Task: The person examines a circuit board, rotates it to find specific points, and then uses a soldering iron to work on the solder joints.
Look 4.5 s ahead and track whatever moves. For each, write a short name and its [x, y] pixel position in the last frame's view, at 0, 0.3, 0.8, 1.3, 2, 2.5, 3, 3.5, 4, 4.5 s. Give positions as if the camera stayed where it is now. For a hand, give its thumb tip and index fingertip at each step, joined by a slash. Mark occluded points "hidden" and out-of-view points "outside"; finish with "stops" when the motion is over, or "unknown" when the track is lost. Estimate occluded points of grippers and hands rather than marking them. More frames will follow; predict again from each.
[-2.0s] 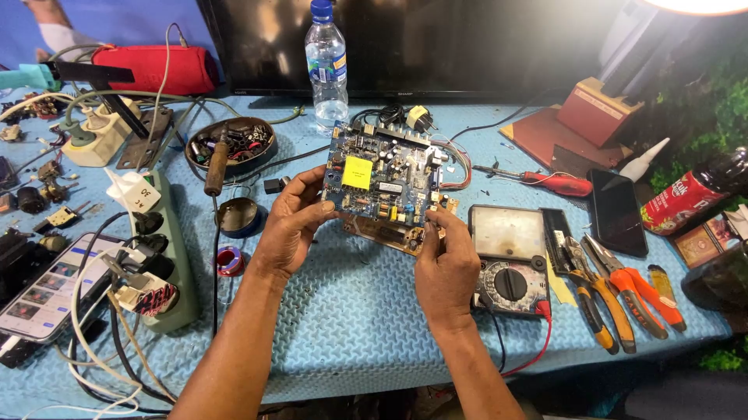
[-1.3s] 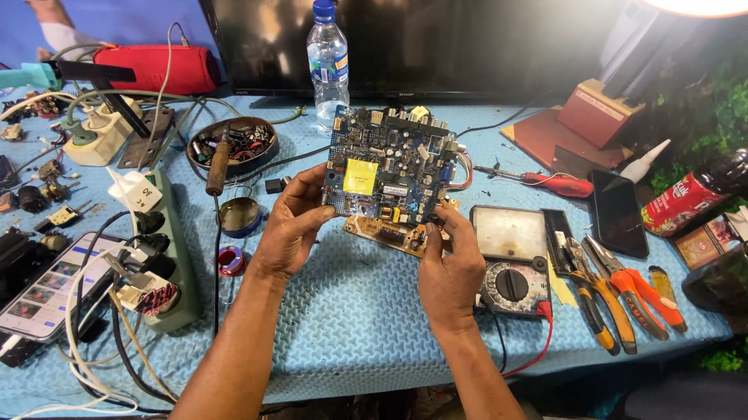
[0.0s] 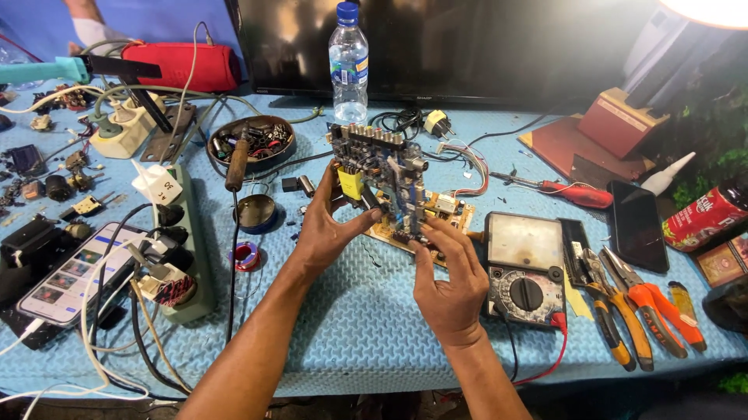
blue circuit board: [379, 177] [392, 177] [403, 183] [396, 172] [396, 171] [394, 168] [358, 168] [369, 194] [363, 239] [352, 265]
left hand: [394, 214]/[339, 155] [381, 218]/[349, 160] [373, 218]/[368, 177] [368, 204]/[373, 168] [366, 204]/[375, 167] [362, 202]/[376, 169] [329, 183]/[378, 193] [333, 190]/[398, 230] [335, 238]/[390, 272] [298, 287]/[359, 295]
right hand: [414, 243]/[422, 232] [430, 242]/[438, 234] [419, 252]/[431, 242] [418, 247]/[437, 227] [410, 244]/[424, 223] [401, 243]/[414, 226] [387, 249]/[418, 214] [430, 233]/[442, 200] [422, 281]/[429, 249] [404, 300]/[399, 285]

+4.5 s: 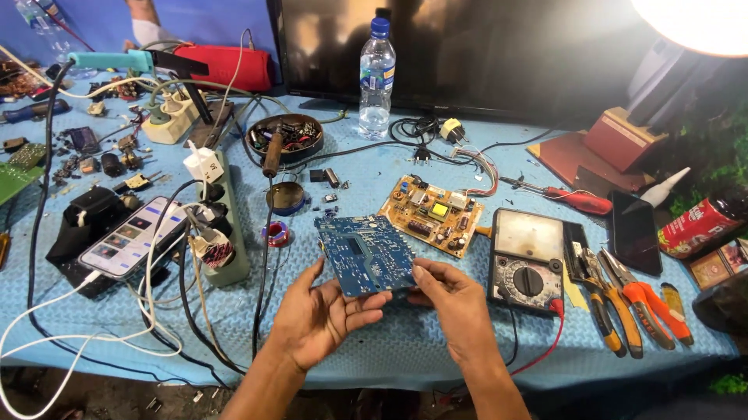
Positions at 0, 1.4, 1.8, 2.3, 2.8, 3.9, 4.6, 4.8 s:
blue circuit board: [366, 253] [378, 275] [372, 277] [383, 280] stops
wooden-handled soldering iron: [273, 149] [263, 152] [255, 154] [326, 213] [427, 312] [299, 195] [295, 191] [358, 219]
left hand: [323, 259]/[374, 272] [284, 149]/[261, 138] [257, 164]/[276, 141] [330, 232]/[335, 223] [407, 348]/[404, 327] [305, 404]/[306, 388] [293, 396]/[292, 382] [271, 380]/[274, 360]
right hand: [416, 273]/[412, 263] [432, 289]/[432, 275] [430, 289]/[428, 277] [431, 307]/[443, 288] [411, 360]/[431, 342] [288, 200]/[293, 190] [284, 204]/[287, 183] [362, 244]/[352, 211]

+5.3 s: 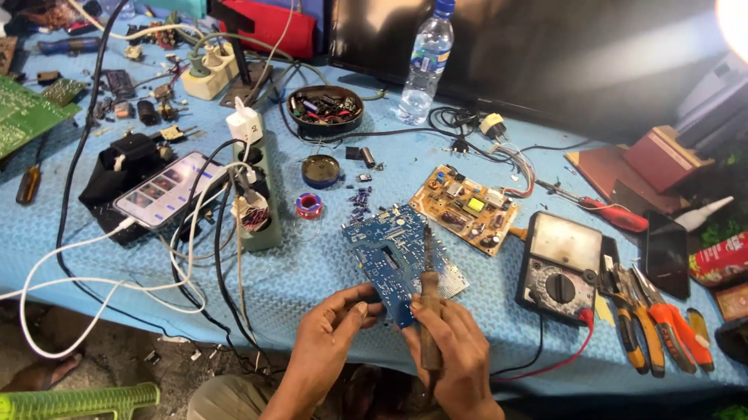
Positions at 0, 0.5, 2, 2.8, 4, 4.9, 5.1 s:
blue circuit board: [400, 261] [414, 243] [384, 236] stops
wooden-handled soldering iron: [429, 294] [476, 286] [430, 320] [423, 318] [415, 320] [423, 319] [422, 318]
left hand: [364, 304]/[375, 287] [389, 272]/[391, 258] [368, 234]/[379, 232] [366, 234]/[380, 226] stops
right hand: [404, 327]/[416, 309] [431, 298]/[458, 289] [427, 343]/[434, 321] [415, 337]/[423, 314] [411, 335]/[407, 322] [419, 336]/[417, 323] [415, 332]/[416, 324]

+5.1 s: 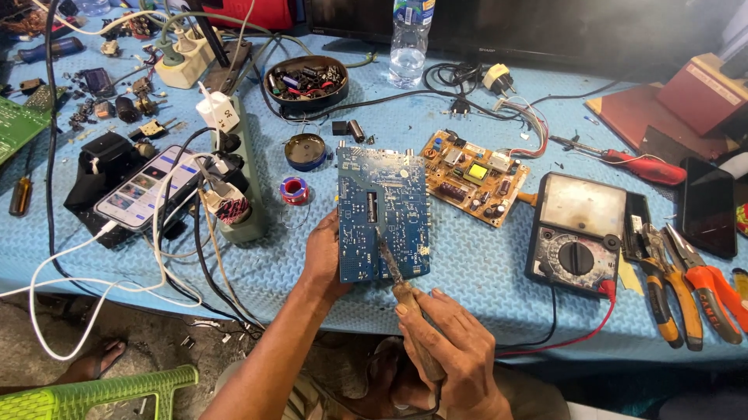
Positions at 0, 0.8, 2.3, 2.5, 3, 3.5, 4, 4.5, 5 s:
wooden-handled soldering iron: [409, 304] [409, 304] [412, 303] [416, 301] [417, 299] [417, 301] [425, 300] [418, 302] [410, 306]
left hand: [353, 216]/[366, 204] [357, 217]/[366, 205] [358, 217]/[367, 205] [359, 225]/[369, 214] [367, 236]/[368, 234] [358, 228]/[364, 233] [361, 226]/[374, 223] [372, 233]/[372, 233] [369, 236]/[368, 237]
right hand: [403, 319]/[401, 312] [402, 321]/[403, 307] [408, 321]/[407, 307] [412, 323]/[410, 305] [412, 322]/[411, 306] [412, 323]/[411, 307] [416, 326]/[421, 303] [414, 322]/[412, 307] [403, 329]/[405, 310]

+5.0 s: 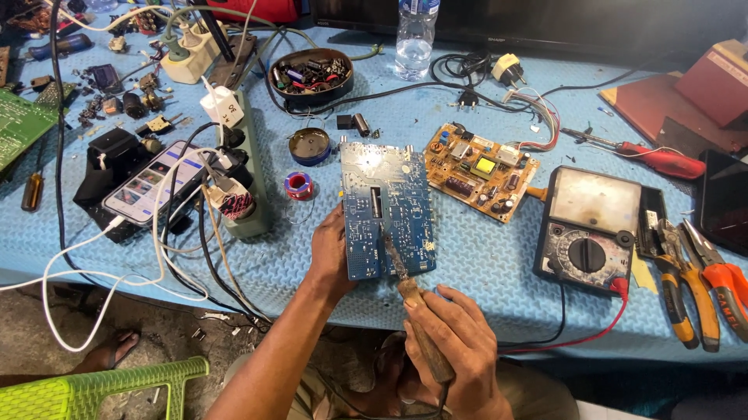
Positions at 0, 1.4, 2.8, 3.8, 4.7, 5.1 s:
left hand: [375, 231]/[373, 232] [371, 202]/[384, 196] [364, 206]/[378, 202] stops
right hand: [407, 325]/[409, 306] [418, 328]/[418, 307] [418, 327]/[418, 307] [423, 324]/[418, 309] [417, 330]/[420, 313] [405, 326]/[408, 312]

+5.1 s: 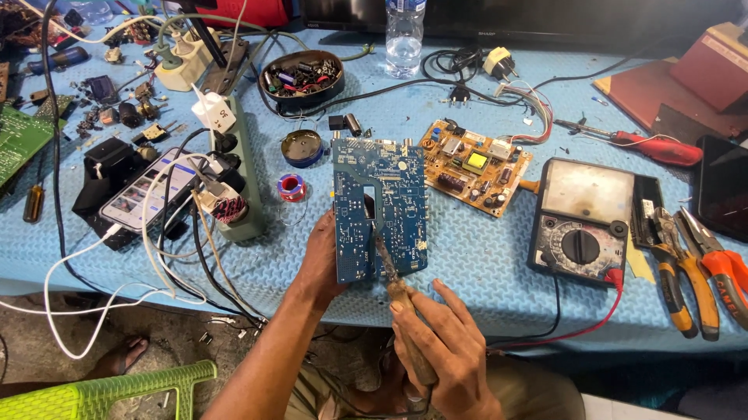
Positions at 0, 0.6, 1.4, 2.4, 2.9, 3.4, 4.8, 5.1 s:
blue circuit board: [380, 209] [379, 211] [379, 211] [380, 211] [381, 211] [380, 212] [372, 234] [361, 232]
wooden-handled soldering iron: [402, 303] [403, 305] [409, 304] [407, 307] [392, 311] [389, 311] [264, 135] [271, 131]
right hand: [395, 324]/[396, 310] [395, 325]/[400, 308] [401, 324]/[404, 312] [401, 328]/[401, 315] [379, 334]/[389, 312] [375, 336]/[386, 314] [251, 149]/[264, 135] [260, 145]/[275, 134]

